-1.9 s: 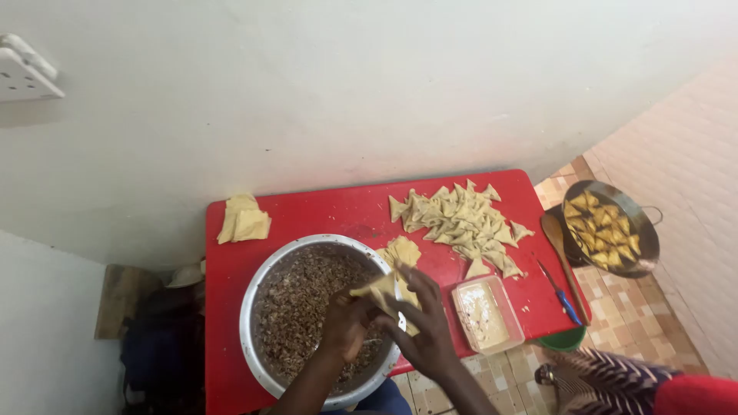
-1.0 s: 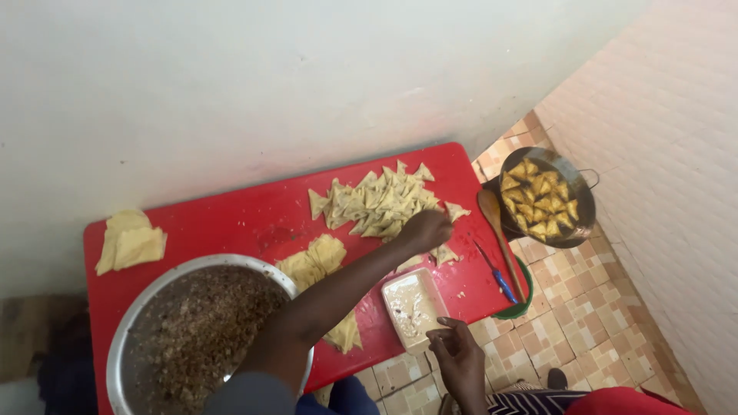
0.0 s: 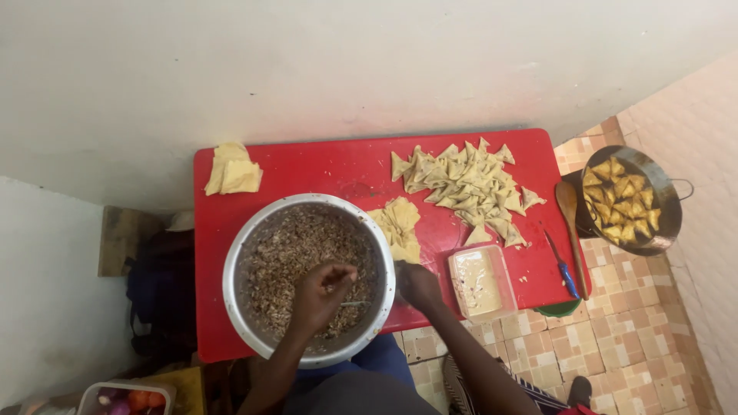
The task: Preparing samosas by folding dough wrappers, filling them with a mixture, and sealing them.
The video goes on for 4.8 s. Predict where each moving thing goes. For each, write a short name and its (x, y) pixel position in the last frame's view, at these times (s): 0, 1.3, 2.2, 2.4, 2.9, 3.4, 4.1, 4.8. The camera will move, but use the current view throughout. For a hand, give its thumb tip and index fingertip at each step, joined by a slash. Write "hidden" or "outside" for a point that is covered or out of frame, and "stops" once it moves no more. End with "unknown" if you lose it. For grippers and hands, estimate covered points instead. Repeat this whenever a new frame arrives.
samosa dough wrapper: hidden (309, 286) (247, 291) (208, 290) (272, 282) (297, 295) (300, 267) (321, 303)
metal spoon: (353, 303) (353, 303) (328, 322) (322, 326) (313, 272) hidden hidden hidden
left hand: (353, 274)/(355, 268) (318, 284)/(300, 260) (257, 315)/(236, 271) (245, 320)/(212, 271) (291, 292)/(272, 265) (312, 313)/(284, 254) (326, 291)/(323, 272) (340, 332)/(357, 299)
right hand: (399, 273)/(401, 269) (312, 287)/(324, 282) (324, 296)/(323, 294) (318, 328)/(320, 324) (334, 288)/(332, 279) (309, 291)/(318, 254) (329, 301)/(306, 261) (326, 308)/(321, 287)

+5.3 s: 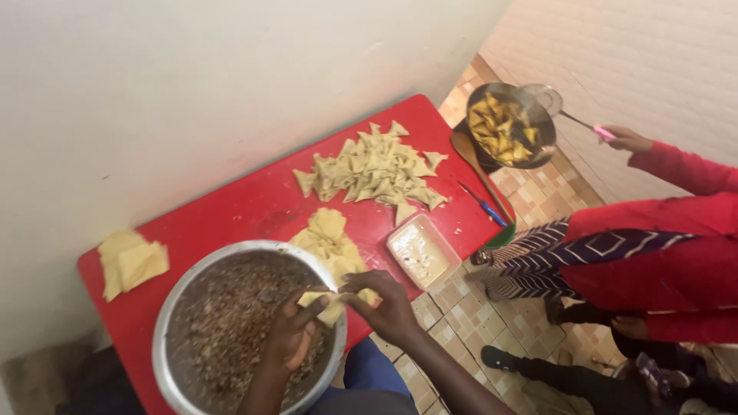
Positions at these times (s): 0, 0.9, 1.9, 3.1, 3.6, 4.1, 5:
samosa dough wrapper: (327, 304) (330, 279) (347, 284) hidden hidden hidden hidden
samosa dough wrapper: hidden hidden hidden hidden hidden (305, 312) (228, 326)
left hand: (327, 299)/(326, 289) (334, 287)/(335, 268) (365, 290)/(330, 293) (314, 269)/(313, 266) (302, 323)/(305, 315) (305, 323)/(292, 280) (246, 323)/(233, 333)
right hand: (343, 297)/(345, 287) (434, 262)/(429, 256) (357, 294)/(364, 276) (345, 294)/(340, 272) (353, 245)/(348, 236) (310, 293)/(309, 276) (233, 328)/(219, 310)

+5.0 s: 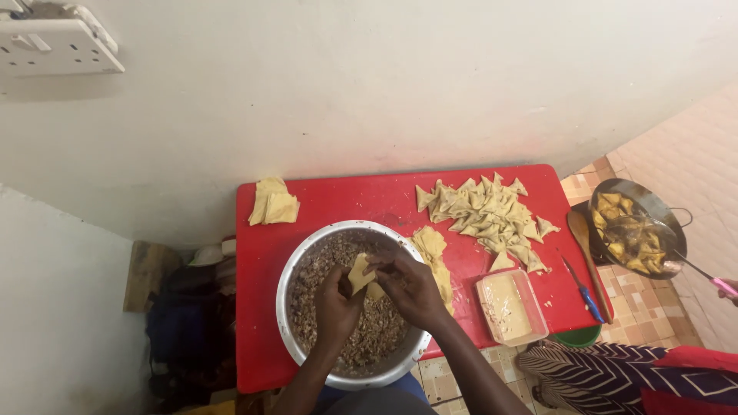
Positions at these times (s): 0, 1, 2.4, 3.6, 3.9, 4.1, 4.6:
samosa dough wrapper: (363, 274) (379, 316) (306, 311) (346, 306) (342, 311) (348, 315) (343, 303)
metal spoon: hidden hidden (367, 276) (356, 296) (378, 288) (383, 320) (383, 320)
left hand: (369, 281)/(358, 284) (375, 389)/(360, 267) (304, 345)/(291, 274) (360, 325)/(347, 275) (355, 331)/(342, 274) (362, 340)/(350, 280) (368, 326)/(362, 298)
right hand: (375, 276)/(370, 257) (370, 272)/(364, 252) (369, 285)/(377, 291) (377, 306)/(369, 301) (392, 307)/(388, 308) (371, 313)/(368, 287) (380, 314)/(361, 289)

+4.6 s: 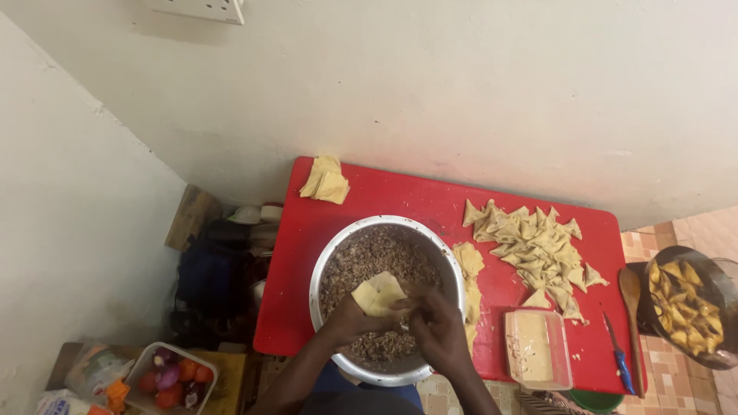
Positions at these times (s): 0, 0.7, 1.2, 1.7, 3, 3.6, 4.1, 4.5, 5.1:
samosa dough wrapper: (379, 295) (403, 298) (432, 312) (444, 298) (474, 292) (551, 305) (555, 249) hidden hidden
left hand: (398, 323)/(396, 295) (414, 319)/(419, 269) (438, 292)/(452, 278) (444, 298)/(445, 287) (467, 282)/(467, 276) (551, 315)/(540, 302) (556, 263)/(556, 250) (478, 278)/(474, 269) (460, 316)/(463, 285)
right hand: (415, 315)/(402, 286) (410, 308)/(420, 281) (434, 321)/(439, 295) (522, 357)/(520, 336) (484, 315)/(493, 316) (562, 362)/(572, 354) (539, 352)/(543, 345) (450, 322)/(449, 310) (483, 305)/(482, 297)

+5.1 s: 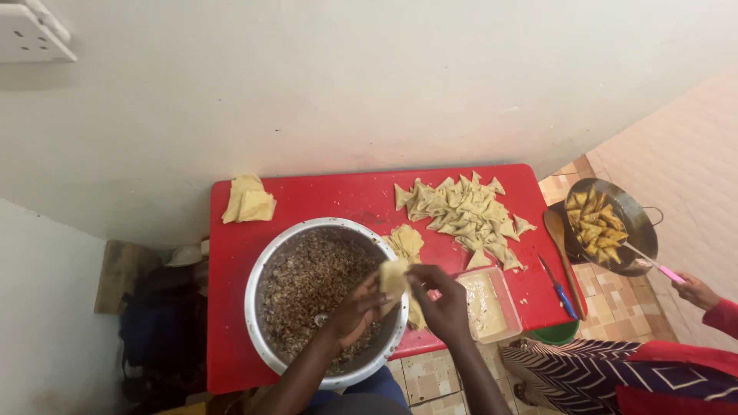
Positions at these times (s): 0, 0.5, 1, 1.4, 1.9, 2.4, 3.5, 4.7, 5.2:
samosa dough wrapper: (394, 280) (362, 291) (329, 316) (323, 301) (320, 313) (318, 325) (310, 306) (265, 289) (311, 296)
metal spoon: (322, 319) (322, 319) (322, 319) (322, 319) (322, 319) (322, 319) (322, 319) hidden (328, 293)
left hand: (391, 297)/(394, 267) (356, 300)/(348, 285) (339, 339)/(332, 279) (333, 327)/(323, 287) (320, 339)/(312, 298) (328, 351)/(308, 281) (331, 354)/(317, 278) (286, 317)/(262, 264) (327, 316)/(311, 273)
right hand: (410, 281)/(409, 273) (363, 293)/(362, 277) (326, 290)/(319, 278) (219, 396)/(261, 403) outside (337, 325)/(327, 298) (315, 282)/(306, 266) (354, 345)/(355, 343) (355, 304)/(351, 302)

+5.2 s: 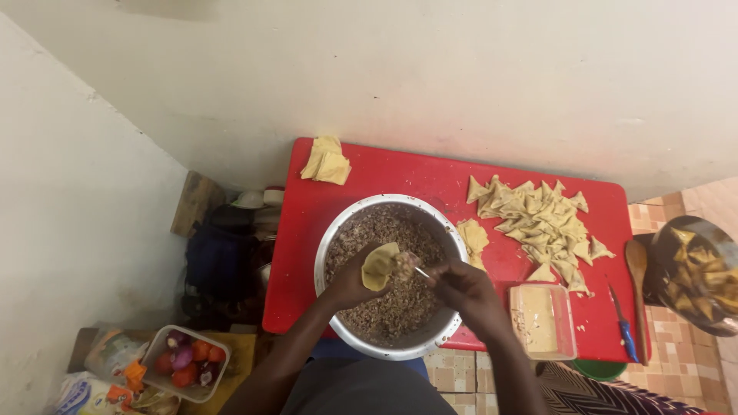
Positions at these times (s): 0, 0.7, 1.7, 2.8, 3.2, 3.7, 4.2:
samosa dough wrapper: (379, 266) (390, 286) (404, 295) (484, 268) (477, 287) (480, 270) (498, 266)
left hand: (392, 289)/(382, 244) (400, 314)/(399, 266) (407, 307)/(411, 299) (488, 276)/(487, 267) (476, 300)/(485, 276) (475, 277)/(474, 270) (491, 272)/(490, 260)
right hand: (431, 285)/(426, 282) (403, 272)/(407, 257) (407, 300)/(405, 284) (531, 344)/(524, 345) (571, 312)/(578, 306) (491, 289)/(503, 261) (524, 295)/(526, 273)

